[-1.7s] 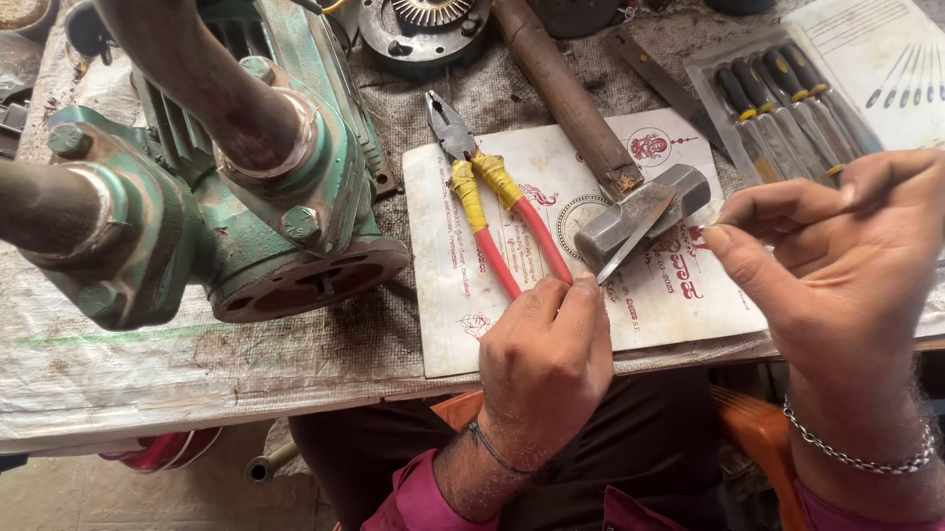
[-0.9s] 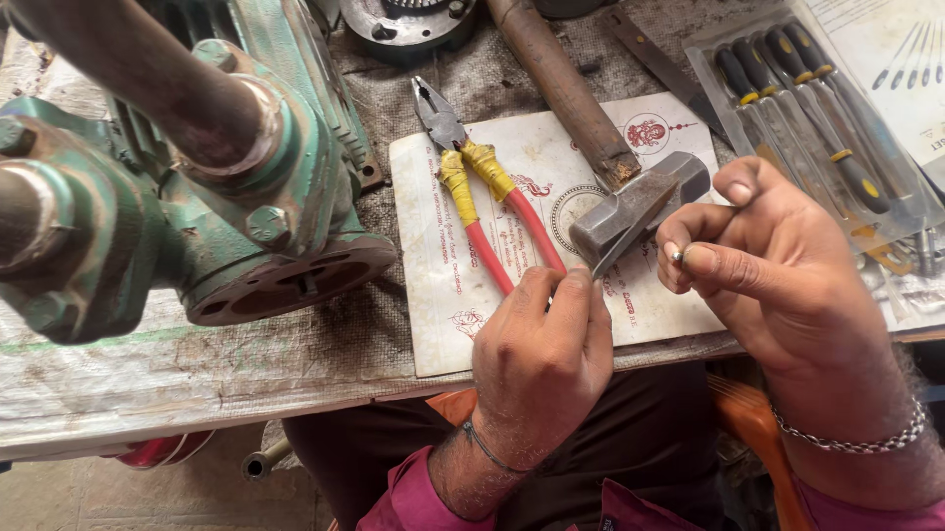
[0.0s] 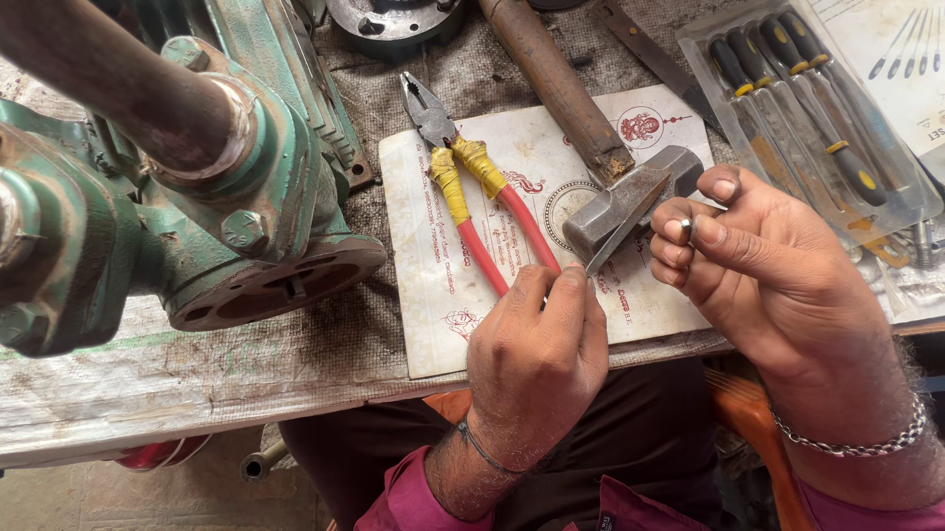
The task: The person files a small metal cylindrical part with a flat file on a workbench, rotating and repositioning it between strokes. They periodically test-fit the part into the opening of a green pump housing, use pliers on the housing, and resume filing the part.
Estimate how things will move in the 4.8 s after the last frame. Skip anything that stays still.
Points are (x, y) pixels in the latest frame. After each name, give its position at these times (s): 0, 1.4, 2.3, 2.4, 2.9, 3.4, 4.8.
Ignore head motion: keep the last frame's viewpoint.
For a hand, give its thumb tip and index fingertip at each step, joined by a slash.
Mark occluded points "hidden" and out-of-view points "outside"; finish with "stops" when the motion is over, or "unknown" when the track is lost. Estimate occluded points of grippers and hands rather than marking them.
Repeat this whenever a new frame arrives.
flat needle file: (619, 235) (598, 219) (596, 205) (595, 206) stops
small metal cylindrical part: (685, 227) (661, 215) (664, 206) (657, 205) (654, 218) (642, 210) (603, 214)
left hand: (587, 290)/(579, 266) (569, 275)/(563, 261) (566, 262)/(557, 244) (567, 265)/(559, 245) (568, 268)/(559, 248) (572, 271)/(559, 248) (567, 282)/(558, 246)
right hand: (705, 224)/(716, 207) (683, 211)/(682, 192) (683, 191)/(666, 200) (684, 202)/(660, 195) (674, 208)/(655, 203) (664, 196)/(647, 197) (620, 227)/(695, 176)

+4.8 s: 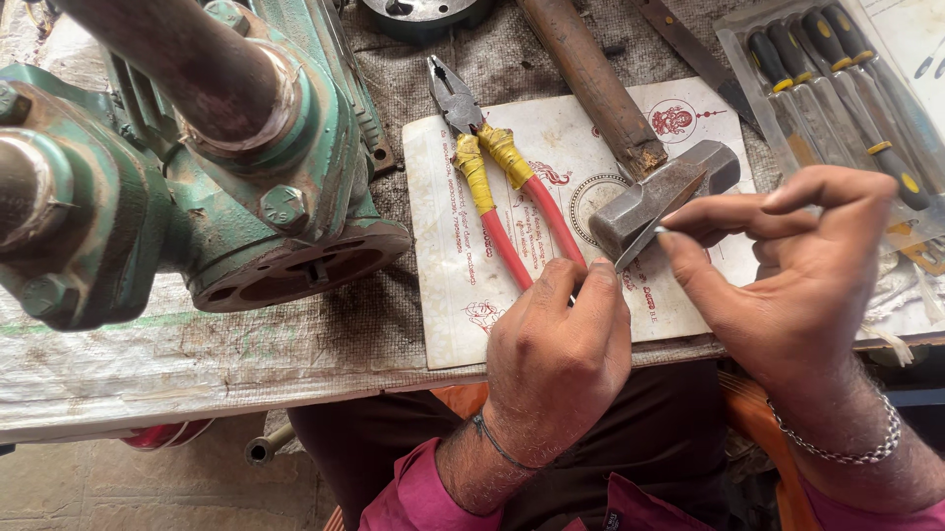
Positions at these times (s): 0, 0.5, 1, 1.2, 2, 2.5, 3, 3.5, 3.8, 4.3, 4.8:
flat needle file: (650, 230) (654, 229) (653, 226) (654, 227) (652, 239) (636, 245) (620, 267) (637, 250) (640, 252) (648, 247) (650, 244)
small metal cylindrical part: (659, 230) (650, 244) (652, 235) (648, 245) (654, 236) (638, 246) (623, 248) (639, 242) (633, 252) (650, 246) (657, 238)
left hand: (614, 300)/(609, 263) (610, 303)/(614, 268) (608, 302)/(613, 263) (609, 302)/(617, 263) (608, 310)/(613, 268) (595, 315)/(599, 277) (593, 323)/(597, 282) (596, 320)/(598, 281) (597, 318)/(600, 283) (605, 316)/(605, 283) (609, 314)/(607, 279)
right hand: (675, 244)/(770, 198) (660, 260)/(760, 214) (664, 250)/(760, 210) (652, 253)/(745, 217) (659, 240)/(704, 225) (633, 244)/(654, 242) (634, 259)/(644, 254) (650, 243)/(713, 248) (645, 249)/(716, 251) (652, 245)/(730, 247) (661, 244)/(741, 235)

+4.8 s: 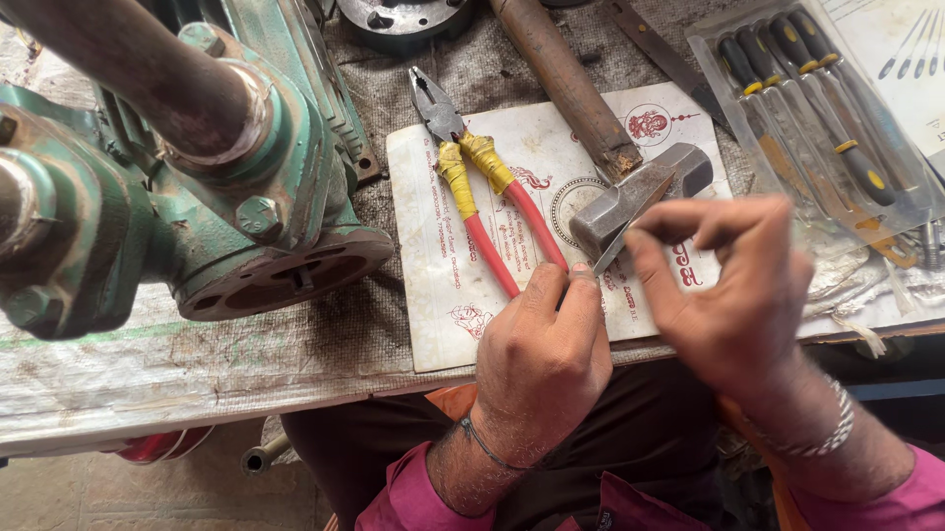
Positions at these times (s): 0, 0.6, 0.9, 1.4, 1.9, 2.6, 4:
small metal cylindrical part: (629, 227) (631, 223) (624, 218) (617, 219) (647, 226) (605, 236) hidden
left hand: (588, 302)/(584, 267) (588, 294)/(583, 263) (585, 294)/(580, 263) (581, 293)/(576, 265) (578, 290)/(573, 273) (575, 294)/(573, 259) (578, 301)/(574, 288)
right hand: (633, 233)/(705, 221) (647, 228)/(728, 188) (627, 225)/(691, 197) (623, 225)/(676, 207) (668, 233)/(729, 171) (619, 228)/(696, 188) (600, 255)/(664, 260)

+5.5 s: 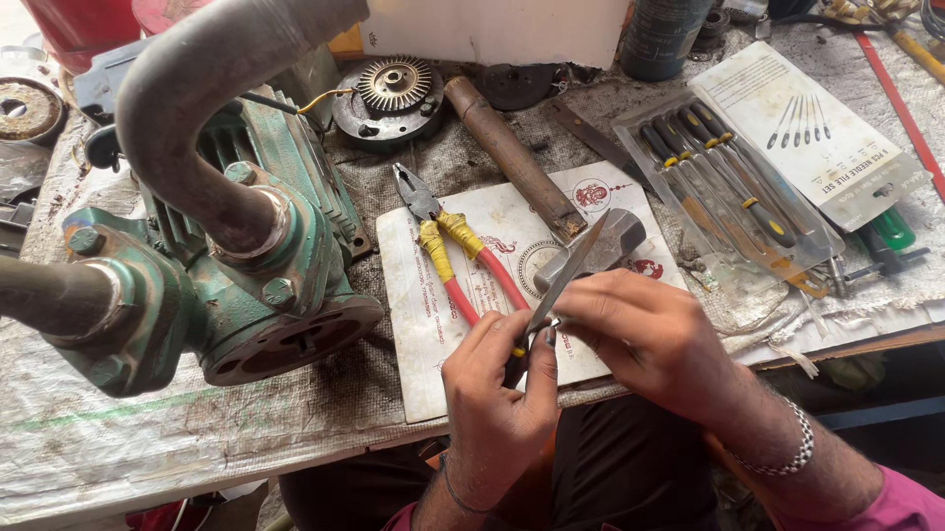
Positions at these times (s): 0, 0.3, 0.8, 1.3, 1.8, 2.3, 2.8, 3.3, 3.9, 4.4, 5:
small metal cylindrical part: (555, 322) (554, 328) (551, 326) (558, 319) (593, 281) (574, 291) (560, 311) (595, 257) (592, 261) hidden hidden
left hand: (545, 337)/(542, 316) (547, 340)/(549, 325) (545, 340)/(546, 327) (547, 334)/(542, 312) (552, 333)/(552, 301) stops
right hand: (574, 331)/(564, 302) (574, 336)/(562, 315) (567, 336)/(560, 318) (572, 325)/(571, 306) (600, 290)/(610, 272) (576, 295)/(589, 282) (569, 316)/(576, 297) (595, 269)/(605, 260) (592, 278)/(601, 266) (575, 298)/(583, 280) (580, 296)/(587, 279)

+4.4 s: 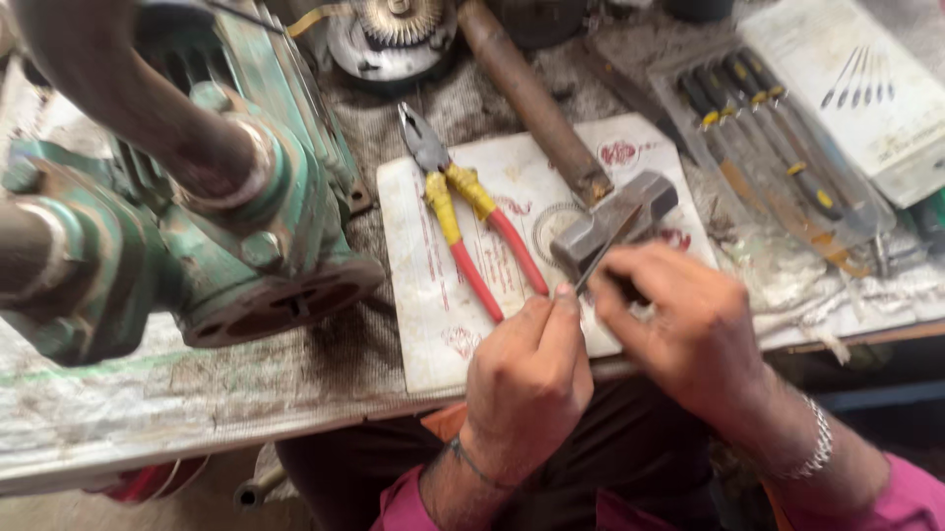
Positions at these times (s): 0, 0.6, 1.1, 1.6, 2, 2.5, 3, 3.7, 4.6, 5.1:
small metal cylindrical part: hidden hidden hidden hidden hidden (601, 257) (611, 242) hidden (580, 293) (607, 251)
right hand: (599, 277)/(610, 257) (605, 275)/(614, 256) (614, 264)/(623, 250) (603, 273)/(618, 262) (615, 264)/(621, 263) (609, 268)/(621, 250) (615, 256)/(628, 240) (612, 270)/(626, 251) (587, 296)/(595, 273) (611, 267)/(622, 252)

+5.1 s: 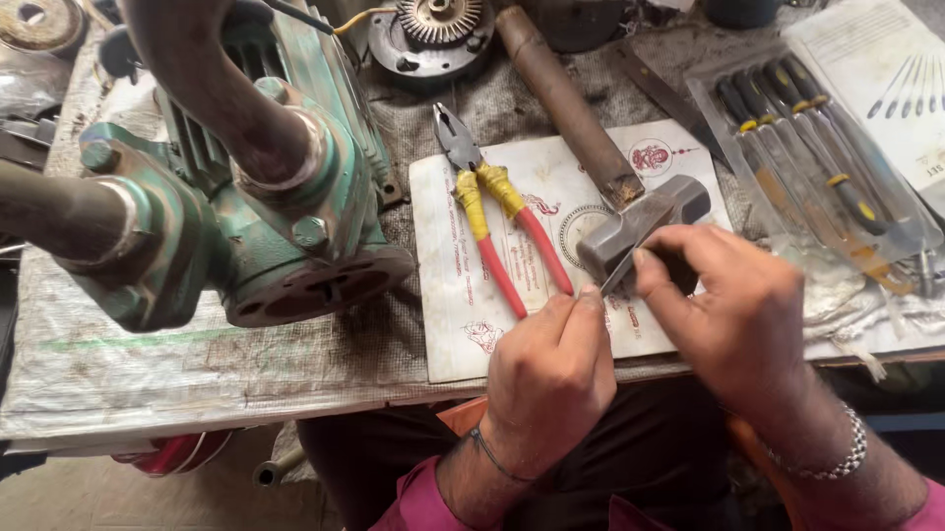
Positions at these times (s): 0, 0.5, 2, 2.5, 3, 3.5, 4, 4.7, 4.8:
small metal cylindrical part: (635, 251) (616, 273) hidden (636, 258) (724, 242) (717, 248) (726, 264) (801, 305) (796, 300)
right hand: (638, 267)/(650, 252) (626, 283)/(636, 266) (639, 261)/(653, 248) (648, 267)/(657, 252) (749, 241)/(721, 251) (743, 240)/(715, 258) (746, 258)/(741, 240) (791, 289)/(806, 301) (785, 295)/(801, 299)

